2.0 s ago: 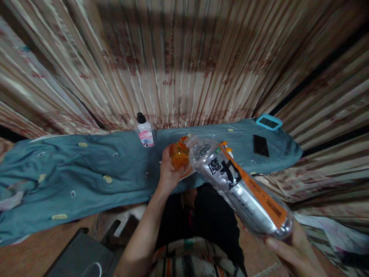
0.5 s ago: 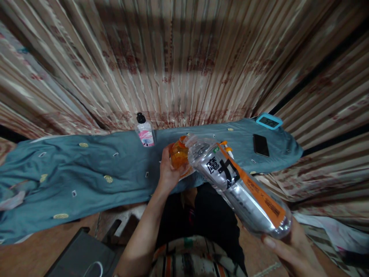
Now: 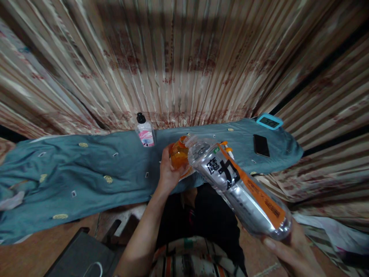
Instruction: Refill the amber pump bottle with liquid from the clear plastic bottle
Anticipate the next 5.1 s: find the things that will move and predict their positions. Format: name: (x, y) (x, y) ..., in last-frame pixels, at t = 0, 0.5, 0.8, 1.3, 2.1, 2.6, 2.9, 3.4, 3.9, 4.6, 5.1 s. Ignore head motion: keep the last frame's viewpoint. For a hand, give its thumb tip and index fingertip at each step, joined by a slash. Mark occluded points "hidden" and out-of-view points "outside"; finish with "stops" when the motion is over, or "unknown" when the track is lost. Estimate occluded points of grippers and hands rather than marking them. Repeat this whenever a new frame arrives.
left hand: (186, 164)/(175, 146) (187, 164)/(175, 145) (187, 164)/(175, 146) (186, 164)/(175, 145) (186, 164)/(175, 145) (185, 164)/(176, 146) (186, 161)/(176, 144) (187, 158)/(178, 142) stops
right hand: (261, 225)/(261, 188) (262, 223)/(262, 189) (261, 227)/(260, 189) (259, 226)/(261, 189) (260, 227)/(258, 190) (265, 229)/(257, 194) (261, 225)/(254, 198) (267, 230)/(258, 199) (264, 230)/(259, 201) (268, 229)/(266, 202) (264, 229)/(264, 202)

